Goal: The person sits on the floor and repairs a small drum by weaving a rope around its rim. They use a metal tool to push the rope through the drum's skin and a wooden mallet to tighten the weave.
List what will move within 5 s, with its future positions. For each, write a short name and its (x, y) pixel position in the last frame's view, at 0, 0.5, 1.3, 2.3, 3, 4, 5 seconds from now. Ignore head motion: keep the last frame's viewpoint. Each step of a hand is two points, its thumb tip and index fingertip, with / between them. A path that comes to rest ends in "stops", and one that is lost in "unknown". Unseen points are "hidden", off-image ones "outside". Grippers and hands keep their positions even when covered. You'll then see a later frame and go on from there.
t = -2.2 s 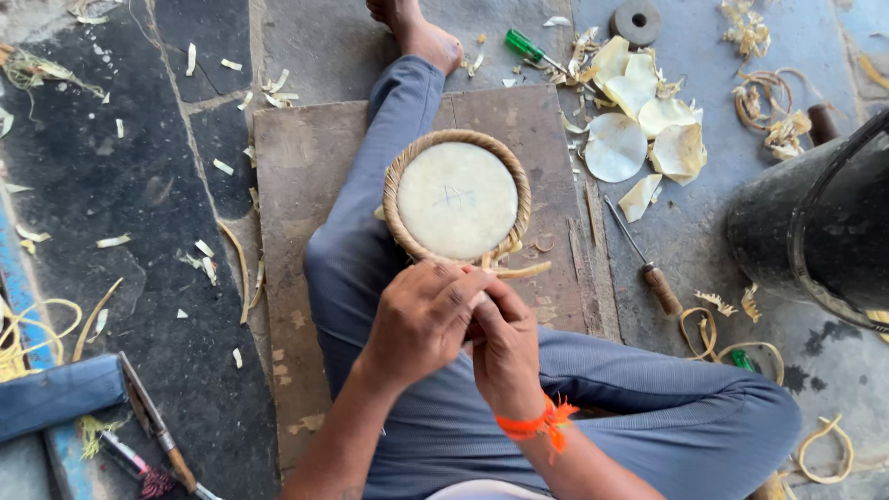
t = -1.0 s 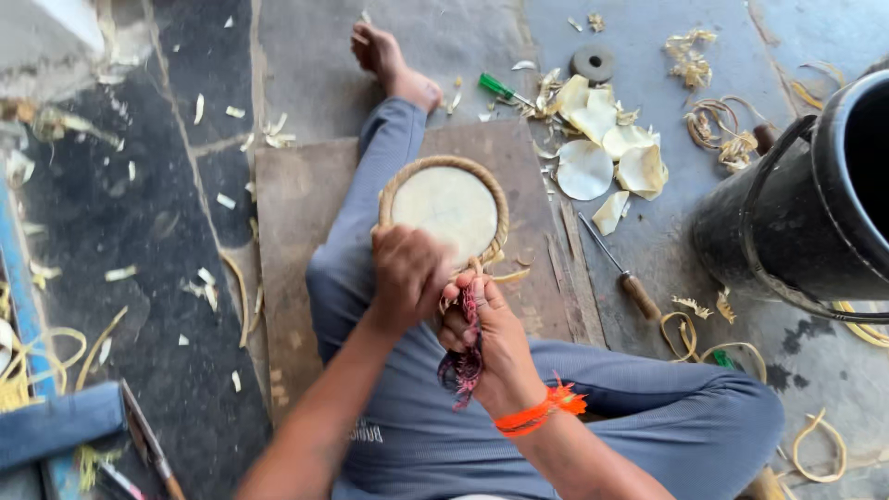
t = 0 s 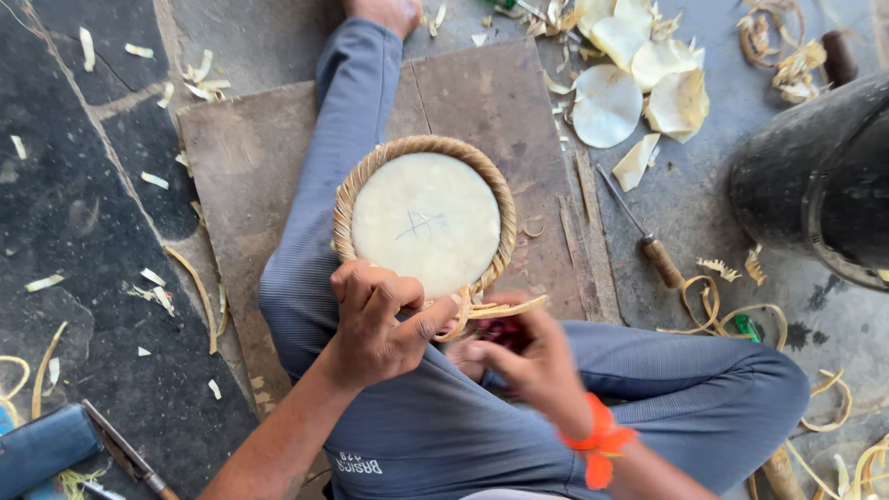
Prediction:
small red drum with hide head: (425, 222) (426, 223) (419, 225) (411, 221) (420, 217) (420, 208) (391, 215)
wooden-handled metal awl: (646, 239) (646, 239) (646, 239) (646, 239) (646, 239) (646, 239) (602, 294)
dark red patterned cloth: (500, 333) (561, 358) (504, 348) (465, 367) (449, 351) (445, 378) (529, 295)
rawhide lacing rope: (461, 314) (480, 310) (457, 306) (456, 308) (453, 301) (450, 286) (401, 323)
left hand: (451, 312)/(457, 302) (449, 314)/(460, 314) (448, 312)/(450, 300) (436, 310)/(433, 291) (433, 306)/(439, 289) (478, 305)/(438, 267) (412, 283)/(408, 270)
right hand: (478, 335)/(490, 303) (523, 310)/(520, 312) (483, 312)/(487, 302) (481, 366)/(488, 354) (454, 346)/(450, 342) (441, 372)/(444, 371) (625, 239)/(632, 226)

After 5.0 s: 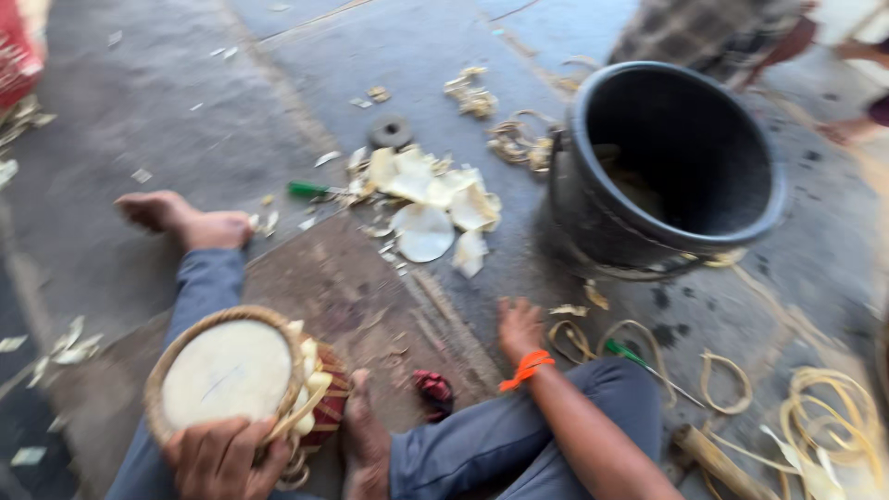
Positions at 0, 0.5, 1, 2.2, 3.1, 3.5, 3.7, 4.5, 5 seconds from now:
small red drum with hide head: (239, 381) (207, 404) (199, 392) (185, 391) (207, 384) (214, 405) (175, 419) stops
wooden-handled metal awl: (419, 392) (417, 425) (388, 455) (391, 453) (337, 451) (339, 464) (323, 443) (300, 459) (300, 459)
rawhide lacing rope: (292, 469) (292, 469) (292, 469) (292, 469) (292, 469) (292, 469) (292, 469) (283, 493) outside
left hand: (275, 433)/(262, 423) (239, 451)/(220, 444) (245, 439)/(229, 444) (238, 440)/(213, 432) (252, 444)/(233, 435) (255, 481)/(229, 469) outside (244, 467)/(257, 471) outside
right hand: (503, 313)/(505, 301) (461, 448)/(447, 410) (455, 484)/(433, 446) (436, 471)/(426, 434) (376, 478)/(353, 431) (367, 481)/(353, 445) (352, 470)/(341, 426) outside outside

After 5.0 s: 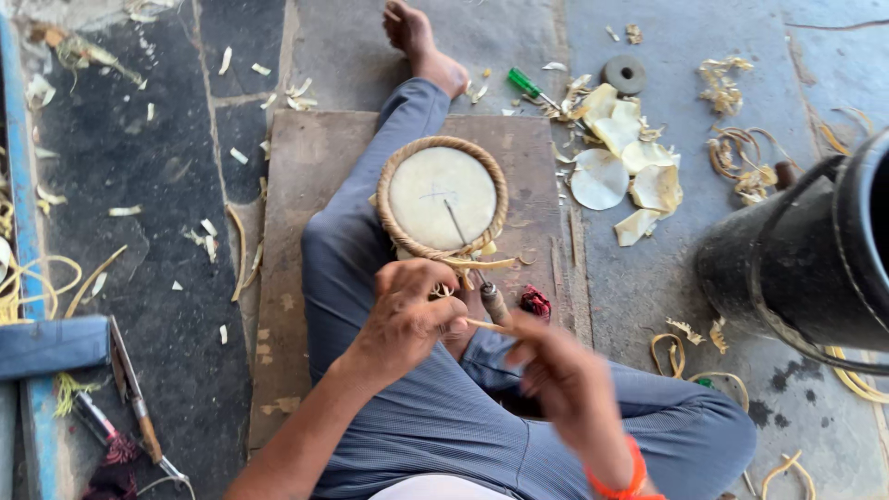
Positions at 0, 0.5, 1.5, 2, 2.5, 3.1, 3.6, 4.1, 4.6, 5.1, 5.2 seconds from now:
small red drum with hide head: (442, 200) (442, 200) (442, 200) (442, 200) (442, 200) (442, 200) (447, 221) (436, 214) stops
wooden-handled metal awl: (486, 286) (486, 286) (481, 288) (479, 289) (475, 287) (475, 287) (478, 319) (604, 288) (625, 318) stops
dark red patterned cloth: (533, 304) (533, 304) (533, 304) (533, 304) (533, 304) (533, 304) (533, 304) (533, 304) (534, 340) (460, 299) (456, 299)
rawhide lacing rope: (481, 324) (509, 302) (420, 227) (419, 227) (437, 212) (427, 216) (443, 228) (456, 268) (467, 287) (457, 278) (453, 276)
left hand: (462, 322)/(456, 311) (502, 317)/(507, 293) (434, 219)/(428, 219) (436, 215)/(432, 213) (442, 211)/(434, 211) (416, 241)/(412, 242) (427, 228)/(427, 233) (446, 243)/(435, 218) (454, 278)/(448, 248) (450, 283)/(455, 262) (449, 272)/(456, 251)
right hand: (521, 354)/(506, 326) (512, 307)/(520, 300) (477, 312)/(490, 286) (477, 311)/(492, 286) (451, 210)/(444, 198) (483, 202)/(480, 201) (479, 342)/(472, 334) (594, 304)/(601, 290) (533, 351)/(528, 336) (449, 308)/(450, 276) (446, 313)/(447, 275)

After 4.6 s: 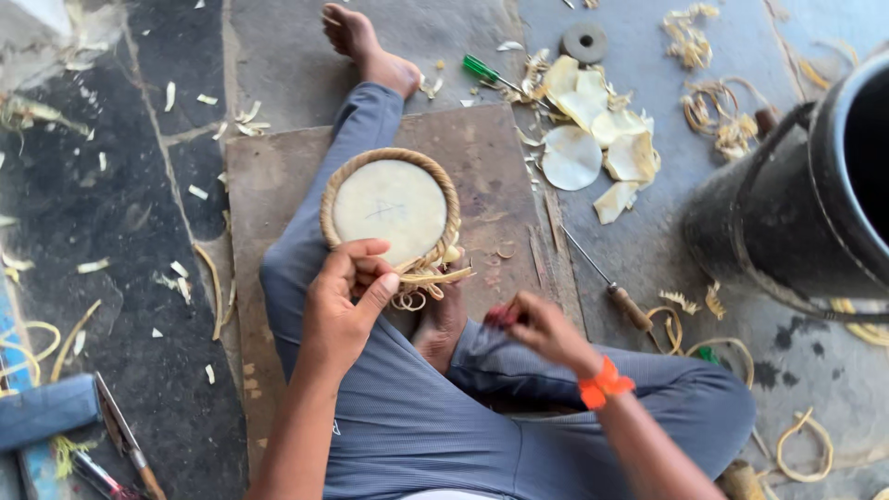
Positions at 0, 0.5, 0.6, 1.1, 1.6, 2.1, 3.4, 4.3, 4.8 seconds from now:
dark red patterned cloth: (503, 318) (412, 292) (408, 294) (397, 301) (419, 306) (483, 307) (471, 237) (477, 264) (493, 304)
rawhide lacing rope: (407, 282) (393, 274) (386, 274) (405, 264) (408, 271) (407, 257) (410, 233) (413, 184) (418, 179)
left hand: (395, 274)/(385, 243) (385, 281)/(386, 259) (379, 271)/(382, 248) (366, 239)/(383, 227) (389, 228)/(391, 234) (408, 269)/(411, 242) (413, 253)/(409, 235) (415, 253)/(403, 245) (421, 257)/(393, 234)
right hand: (506, 328)/(499, 314) (404, 303)/(400, 269) (400, 308)/(398, 269) (415, 281)/(399, 283) (433, 279)/(420, 286) (473, 302)/(465, 275) (454, 241)/(466, 242) (489, 254)/(483, 272) (492, 254)/(499, 278)

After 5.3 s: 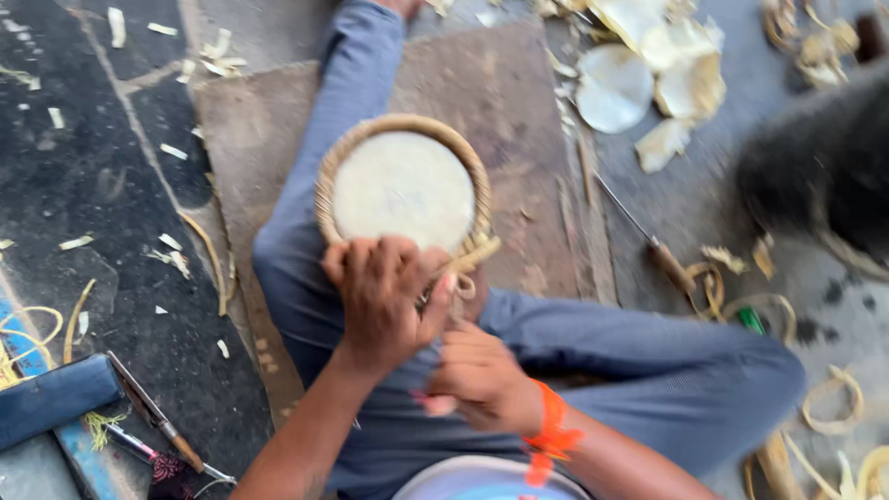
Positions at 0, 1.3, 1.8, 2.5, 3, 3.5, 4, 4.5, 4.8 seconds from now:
small red drum with hide head: (403, 197) (460, 186) (457, 183) (435, 172) (439, 195) (429, 193) stops
wooden-handled metal awl: (653, 243) (616, 307) (604, 297) (575, 301) (499, 305) (477, 325) (474, 375) stops
dark red patterned cloth: (425, 399) (551, 283) stops
rawhide lacing rope: (457, 301) (460, 268) (460, 268) (460, 268) (460, 268) (447, 295) (452, 286) (470, 322) (514, 350)
left hand: (461, 289)/(440, 262) (467, 198)/(454, 186) (459, 201)/(450, 183) (446, 208)/(438, 186) (474, 281)/(468, 261) (430, 293)/(411, 295) (442, 297)/(427, 311) (448, 319)/(452, 302) (493, 373)/(479, 355)
right hand: (426, 412)/(438, 393) (610, 349)/(602, 297) (587, 342)/(589, 290) (572, 336)/(554, 293) (492, 313)/(505, 283) (484, 311)/(493, 283) (426, 341)/(435, 319) (485, 380)/(461, 360) (553, 377)/(555, 363)

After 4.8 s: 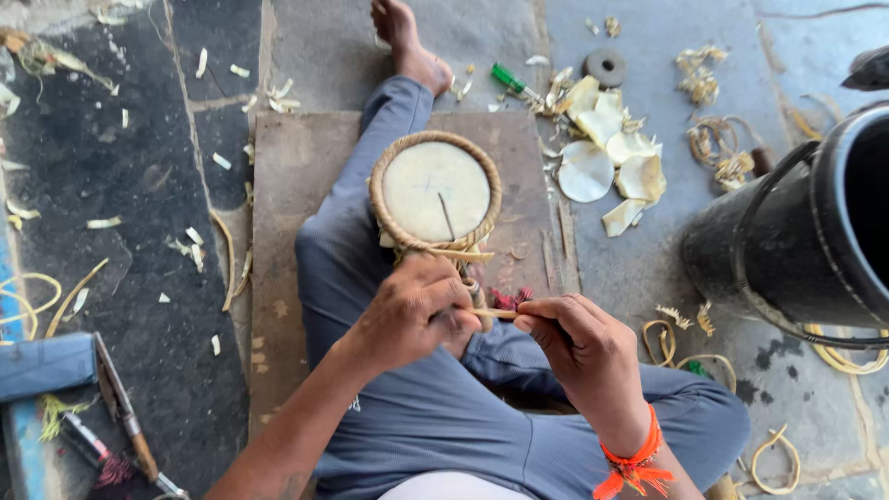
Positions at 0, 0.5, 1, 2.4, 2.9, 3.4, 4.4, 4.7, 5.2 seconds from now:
wooden-handled metal awl: (468, 282) (468, 282) (468, 282) (468, 282) (468, 282) (451, 279) (578, 283) stops
dark red patterned cloth: (508, 300) (508, 300) (508, 300) (508, 300) (508, 300) (505, 301) (498, 304) (459, 317) (420, 283)
rawhide lacing rope: (493, 314) (510, 309) (430, 213) (425, 207) (422, 212) (419, 177) (412, 234) (416, 242) (448, 259)
left hand: (478, 319)/(467, 304) (506, 323)/(517, 290) (434, 211)/(431, 200) (435, 202)/(426, 199) (409, 228)/(394, 232) (415, 192)/(410, 186) (395, 245)/(378, 209) (403, 250)/(400, 218) (405, 228)/(410, 215)
right hand: (526, 320)/(527, 307) (511, 306)/(527, 303) (483, 234)/(495, 248) (460, 195)/(458, 184) (457, 190)/(457, 191) (463, 270)/(461, 268) (505, 311)/(502, 292) (479, 321)/(461, 295) (422, 276)/(407, 273)

